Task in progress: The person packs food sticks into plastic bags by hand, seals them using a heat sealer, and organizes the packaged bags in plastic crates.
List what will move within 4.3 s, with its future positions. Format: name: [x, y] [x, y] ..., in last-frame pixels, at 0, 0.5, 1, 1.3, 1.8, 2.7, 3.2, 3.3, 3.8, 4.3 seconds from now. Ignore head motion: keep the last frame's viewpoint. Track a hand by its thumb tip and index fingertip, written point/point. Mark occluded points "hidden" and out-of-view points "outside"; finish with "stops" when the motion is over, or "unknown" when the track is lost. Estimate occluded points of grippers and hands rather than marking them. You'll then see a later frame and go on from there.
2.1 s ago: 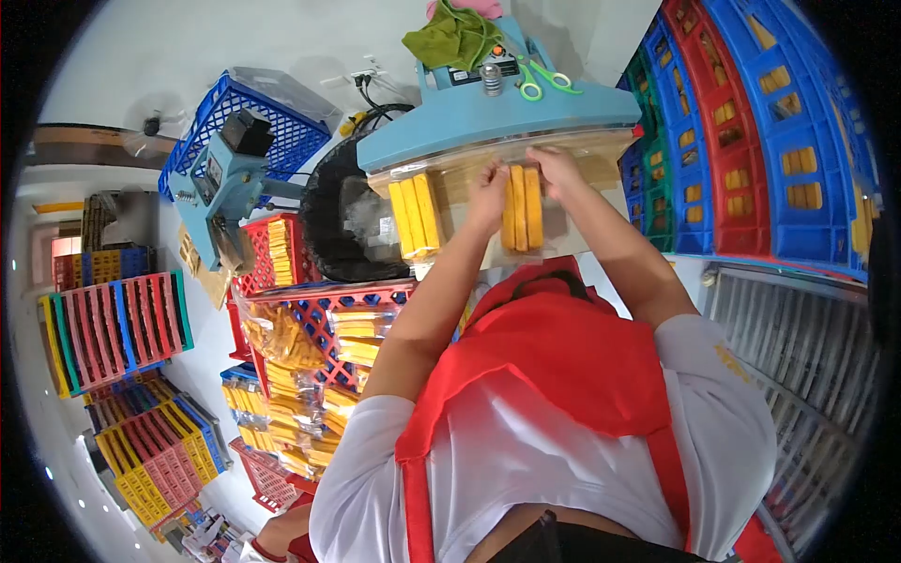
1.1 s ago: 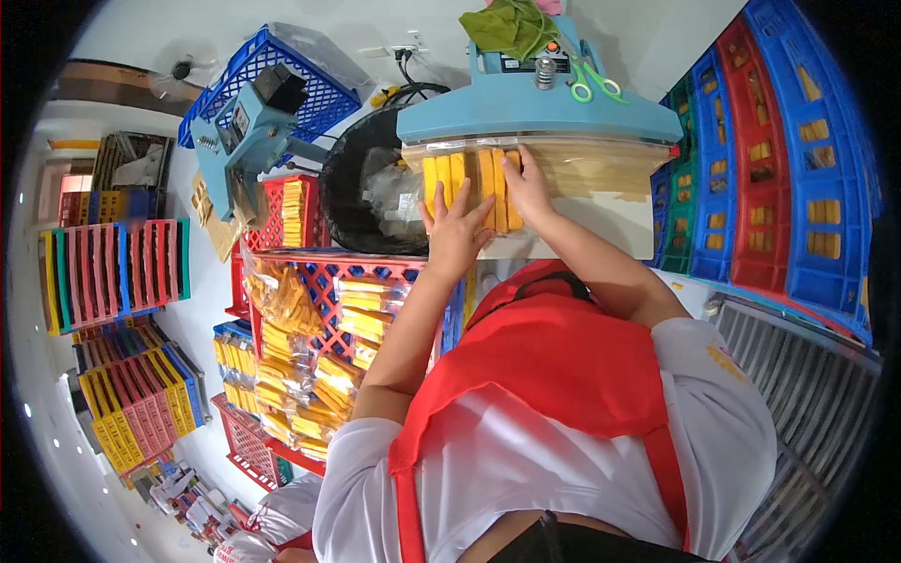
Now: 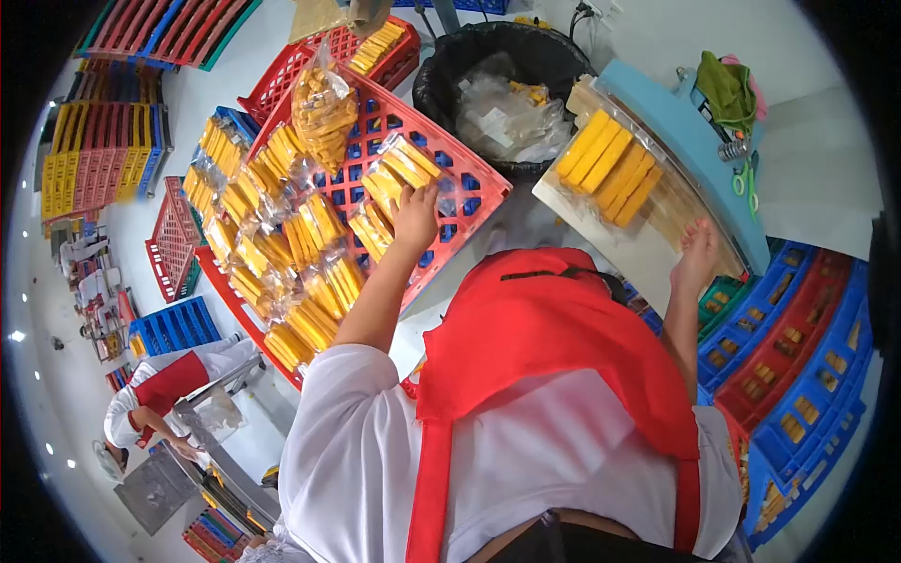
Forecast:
clear bag of yellow food sticks: [412, 165] [416, 153] [477, 113] [524, 144] [573, 138] [692, 224] [701, 234] [706, 238] [703, 260] [693, 262]
left hand: [432, 208]/[438, 186] [383, 147]/[391, 150] [430, 105]/[399, 40] [560, 216]/[450, 101] [590, 192]/[533, 48] [736, 237]/[740, 220] [742, 222]/[753, 254] [741, 223]/[751, 254] [744, 279]/[751, 254] [715, 263]/[718, 263]
right hand: [705, 223]/[702, 216] [664, 171]/[661, 160] [537, 129]/[476, 135] [583, 126]/[527, 100] [635, 163]/[577, 134] [772, 256]/[777, 208] [767, 240]/[751, 236] [779, 259]/[766, 243] [775, 275]/[773, 248] [718, 302]/[720, 295]

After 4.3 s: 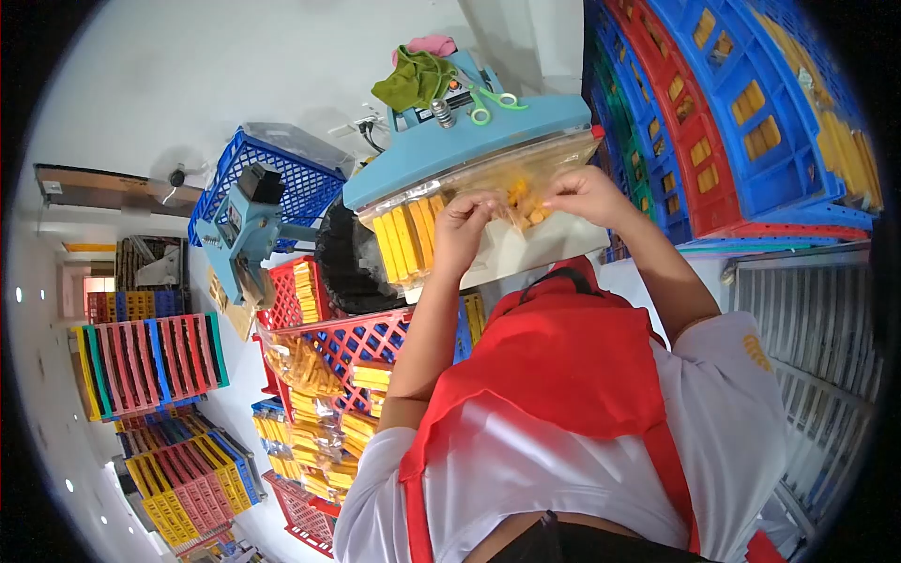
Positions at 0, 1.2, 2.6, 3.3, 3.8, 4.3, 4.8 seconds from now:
clear bag of yellow food sticks: [522, 204] [533, 234] [516, 198] [473, 213] stops
clear bag of yellow food sticks: [373, 376] [373, 376] [373, 376] [373, 376] [371, 377] [362, 368] [299, 306]
left hand: [491, 202]/[496, 196] [519, 200]/[525, 187] [500, 187]/[477, 173] [458, 259]/[443, 232] [400, 390]/[393, 378] [339, 363]/[344, 363] [228, 362]/[231, 324]
right hand: [547, 206]/[542, 200] [535, 199]/[530, 195] [514, 178]/[512, 168] [475, 188]/[472, 183] [513, 165]/[519, 159] [392, 249]/[388, 242] [315, 278]/[308, 303]

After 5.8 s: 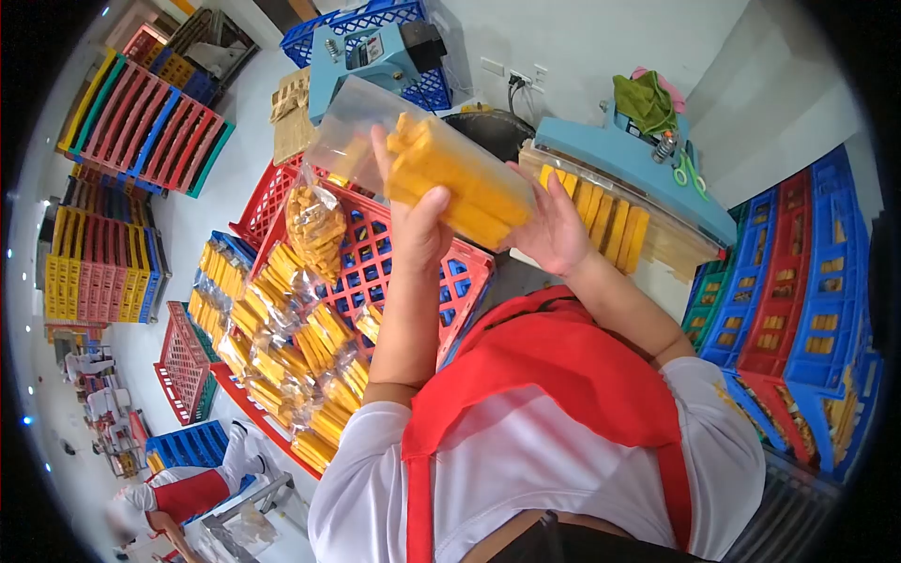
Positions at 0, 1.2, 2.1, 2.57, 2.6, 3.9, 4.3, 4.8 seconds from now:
clear bag of yellow food sticks: [456, 180] [558, 123] [550, 201] [726, 274] [725, 276] [710, 298] [711, 303] [700, 300]
left hand: [442, 187]/[383, 135] [445, 196]/[477, 188] [534, 170]/[479, 115] [730, 271]/[742, 230] [730, 273]/[742, 236] [711, 284]/[715, 283] [715, 279]/[715, 280] [712, 261]/[714, 261]
right hand: [550, 175]/[506, 164] [598, 48]/outside [637, 143]/[646, 87] [740, 280]/[759, 265] [739, 283]/[756, 270] [728, 296]/[725, 291] [730, 296]/[728, 293] [727, 280]/[729, 284]

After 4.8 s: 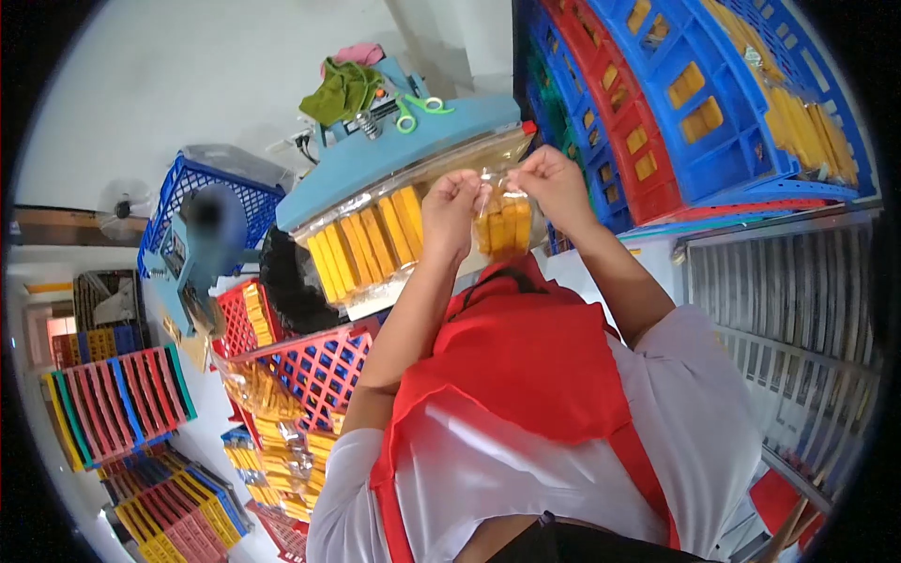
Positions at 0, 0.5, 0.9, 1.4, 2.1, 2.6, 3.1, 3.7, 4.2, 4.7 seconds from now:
clear bag of yellow food sticks: [503, 222] [494, 236] [490, 234] [468, 254] [471, 261] [468, 265] [470, 248] [502, 214] [490, 189] [463, 196]
left hand: [474, 178]/[477, 175] [478, 192]/[484, 187] [469, 195]/[473, 184] [467, 208]/[474, 196] [468, 228]/[467, 212] [461, 227]/[462, 213] [458, 216]/[458, 204] [482, 180]/[473, 169] [458, 160]/[450, 161] [474, 242]/[466, 210]
right hand: [514, 173]/[520, 174] [504, 189]/[503, 185] [505, 186]/[500, 184] [492, 177]/[490, 160] [480, 189]/[477, 191] [473, 194]/[468, 196] [487, 180]/[481, 182] [501, 160]/[499, 164] [480, 164]/[481, 158] [467, 165]/[469, 161]

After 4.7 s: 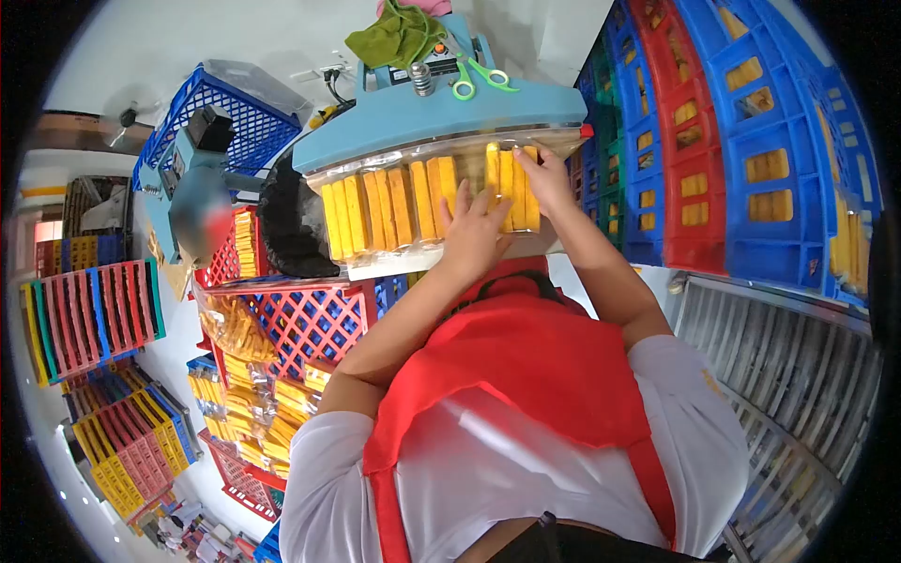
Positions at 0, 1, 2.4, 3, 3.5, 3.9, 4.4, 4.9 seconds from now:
clear bag of yellow food sticks: [512, 189] [489, 191] [483, 170] stops
clear bag of yellow food sticks: [328, 385] [328, 385] [249, 364] [183, 352] [187, 375] [190, 374] [204, 370] [228, 319]
left hand: [506, 235]/[507, 201] [470, 254]/[466, 231] [268, 388]/[229, 371] [220, 391]/[185, 371] [190, 395]/[171, 388] [206, 391]/[182, 367] [219, 395]/[189, 357] [189, 340]/[193, 310]
right hand: [516, 151]/[517, 146] [491, 166]/[493, 163] [275, 285]/[286, 301] [199, 372]/[172, 325] [190, 383]/[164, 354] [215, 382]/[176, 352] [221, 376]/[189, 350] [181, 290]/[189, 296]

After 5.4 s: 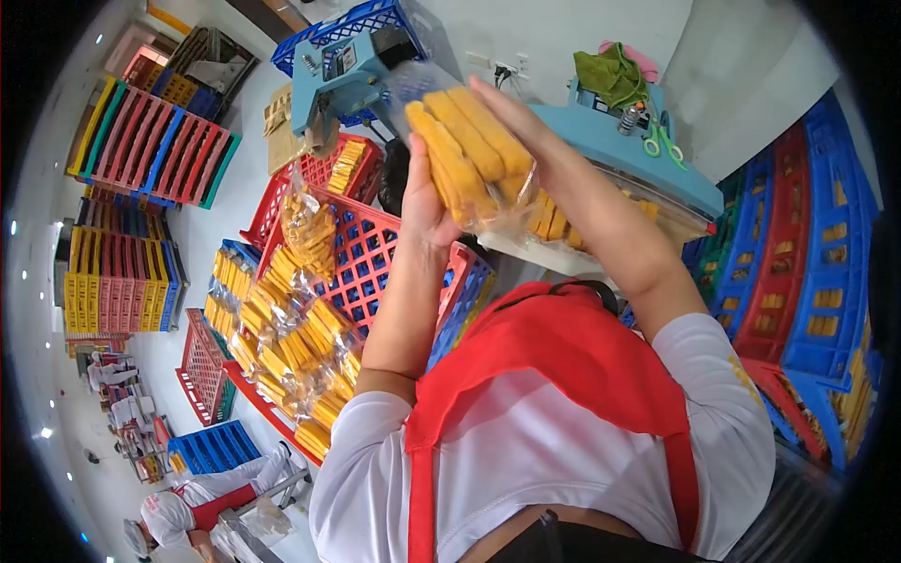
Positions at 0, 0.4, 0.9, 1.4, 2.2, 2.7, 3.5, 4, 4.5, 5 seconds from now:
clear bag of yellow food sticks: [470, 153] [482, 135] [687, 181] [717, 267] [705, 308] [697, 300] [688, 296] [682, 270] [683, 254] [669, 249]
left hand: [408, 137]/[461, 117] [476, 136]/[429, 105] [669, 207]/[676, 163] [710, 272]/[730, 251] [707, 275]/[712, 271] [701, 258]/[703, 247] [698, 259]/[701, 254] [690, 232]/[688, 228] [687, 233]/[682, 215] [516, 236]/[516, 220]
right hand: [467, 86]/[437, 108] [499, 107]/[486, 88] [704, 212]/[709, 158] [712, 292]/[727, 265] [721, 297]/[721, 293] [723, 279]/[723, 279] [712, 267]/[705, 267] [704, 229]/[700, 231] [690, 234]/[685, 227] [683, 227]/[680, 222]

